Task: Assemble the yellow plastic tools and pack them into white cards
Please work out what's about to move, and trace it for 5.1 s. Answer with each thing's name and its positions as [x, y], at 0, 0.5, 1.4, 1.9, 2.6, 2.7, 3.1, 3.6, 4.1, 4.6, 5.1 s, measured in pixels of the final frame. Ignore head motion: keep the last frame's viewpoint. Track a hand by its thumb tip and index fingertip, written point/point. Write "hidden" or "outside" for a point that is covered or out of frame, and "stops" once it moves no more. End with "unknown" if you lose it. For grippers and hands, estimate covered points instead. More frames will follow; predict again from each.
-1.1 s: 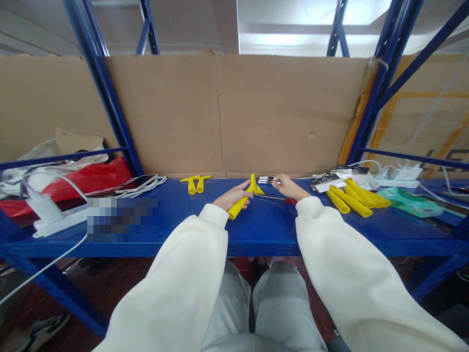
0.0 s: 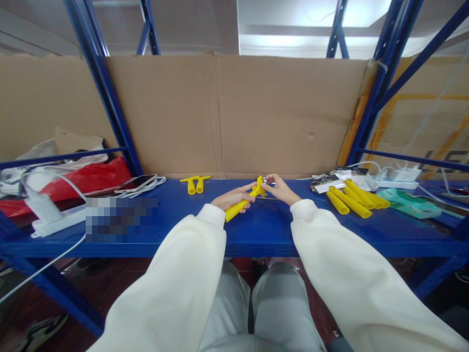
red-handled screwdriver: [274, 198] [274, 198] [276, 200] [275, 190] [274, 188] [274, 188] [274, 188] [274, 188] stops
left hand: [255, 201]/[256, 182] [254, 195]/[254, 177] [244, 194]/[241, 179] stops
right hand: [260, 184]/[263, 180] [261, 182]/[266, 184] [283, 204]/[290, 202] [283, 197]/[290, 196] [283, 194]/[287, 194] [283, 194]/[288, 195] [282, 193]/[287, 193] [282, 193]/[287, 194] [281, 196]/[288, 191] [276, 198]/[284, 194] [276, 200]/[284, 195]

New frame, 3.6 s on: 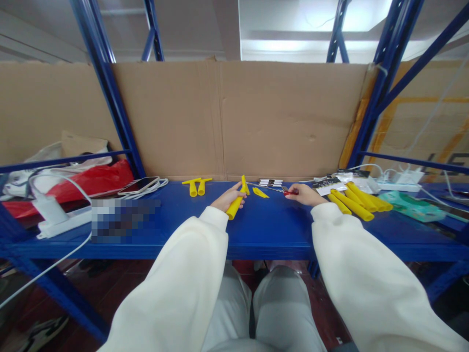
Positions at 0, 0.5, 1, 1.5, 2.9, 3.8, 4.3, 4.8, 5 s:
right hand: [283, 195]/[288, 196] [283, 198]/[289, 193] [277, 200]/[285, 196] [277, 202]/[285, 197] [275, 201]/[283, 199] stops

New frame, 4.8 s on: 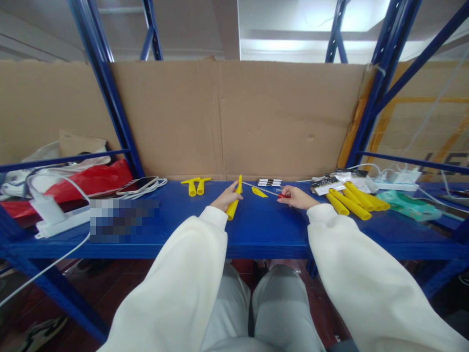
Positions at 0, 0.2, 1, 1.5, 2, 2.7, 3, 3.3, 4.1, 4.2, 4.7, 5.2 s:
right hand: [273, 200]/[283, 196] [273, 199]/[281, 199] [274, 200]/[282, 197] [273, 200]/[282, 199] [274, 199]/[282, 198] [272, 198]/[282, 200] [273, 201]/[282, 196] [273, 199]/[282, 200] [277, 200]/[283, 198] [279, 201]/[283, 198] [283, 202]/[282, 200] [277, 192]/[275, 185]

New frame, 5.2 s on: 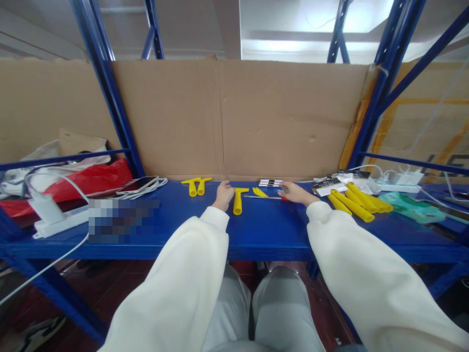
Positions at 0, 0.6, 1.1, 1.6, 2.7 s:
white and black packaging card: [270, 184] [267, 184] [267, 184] hidden [248, 175]
left hand: [234, 192]/[230, 181] [235, 191]/[231, 180] [235, 191]/[232, 180] [236, 184]/[236, 180] [239, 182]/[240, 181]
right hand: [277, 192]/[275, 186] [269, 184]/[271, 181] [269, 183]/[271, 180] unknown

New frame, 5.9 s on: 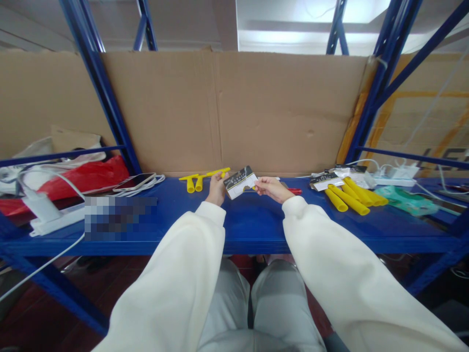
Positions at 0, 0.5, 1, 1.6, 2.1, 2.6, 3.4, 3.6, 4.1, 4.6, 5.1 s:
yellow T-shaped plastic tool: [222, 174] [222, 174] [223, 174] [236, 180] [238, 183] [249, 196] [254, 200] [255, 202] [258, 205] [260, 208] [258, 204]
white and black packaging card: [240, 182] [241, 183] [240, 181] [241, 180] [241, 180] [241, 177] [245, 178] [246, 180] [247, 184] [249, 186] [251, 182]
left hand: [227, 173]/[222, 171] [230, 171]/[220, 171] [229, 170]/[220, 172] [229, 170]/[222, 169] [231, 171]/[218, 166] [227, 168]/[236, 168] [244, 182]/[241, 175] [245, 183]/[242, 173] [240, 184]/[234, 177] [241, 183]/[237, 177] [247, 185]/[245, 184]

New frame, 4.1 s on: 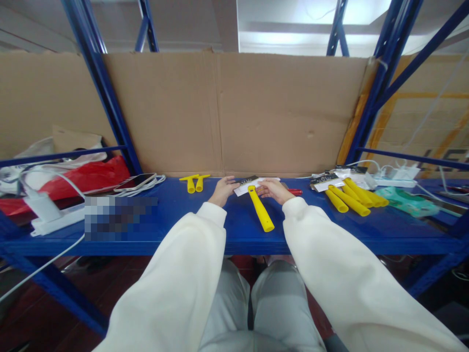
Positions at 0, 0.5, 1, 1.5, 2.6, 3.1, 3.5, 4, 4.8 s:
yellow T-shaped plastic tool: [259, 205] [260, 209] [259, 204] [255, 206] [247, 203] [244, 203] [251, 205] [254, 210] [254, 212]
left hand: [241, 185]/[235, 177] [242, 184]/[238, 178] [248, 185]/[245, 185] stops

